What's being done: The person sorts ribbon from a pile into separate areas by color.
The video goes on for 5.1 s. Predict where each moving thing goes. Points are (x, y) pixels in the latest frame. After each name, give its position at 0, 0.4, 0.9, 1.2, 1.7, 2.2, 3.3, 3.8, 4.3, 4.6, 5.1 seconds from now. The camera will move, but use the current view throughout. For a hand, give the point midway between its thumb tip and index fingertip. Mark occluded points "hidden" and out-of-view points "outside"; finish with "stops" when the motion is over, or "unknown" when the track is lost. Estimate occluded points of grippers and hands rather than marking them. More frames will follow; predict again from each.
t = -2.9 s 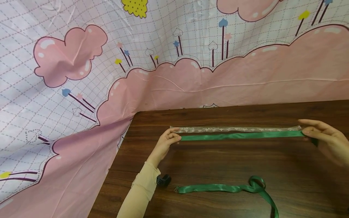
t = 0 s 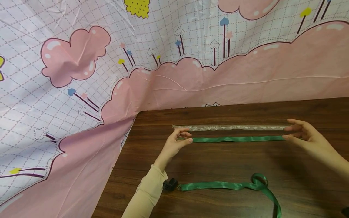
long green satin ribbon: (251, 186) (251, 186) (251, 186) (251, 186) (251, 186) (251, 184) (244, 181) (247, 178) (252, 173) (253, 169) (254, 165)
left hand: (193, 134) (206, 142) (218, 155) (222, 161) (228, 168) (233, 172) (236, 172) (226, 166) (211, 157) (205, 155) (196, 152)
right hand: (288, 128) (274, 139) (265, 152) (263, 158) (259, 166) (252, 168) (247, 171) (255, 168) (268, 164) (276, 159) (287, 155)

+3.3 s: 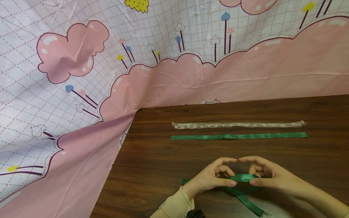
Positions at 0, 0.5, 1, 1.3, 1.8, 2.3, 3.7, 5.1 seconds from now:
long green satin ribbon: (244, 178) (248, 176) (253, 170) (253, 166) (254, 162) (255, 160) (251, 152) (243, 134)
left hand: (236, 170) (227, 163) (212, 154) (205, 153) (196, 149) (190, 147) (172, 141) (181, 128)
right hand: (248, 169) (256, 165) (269, 162) (276, 157) (288, 152) (299, 151) (320, 140) (292, 122)

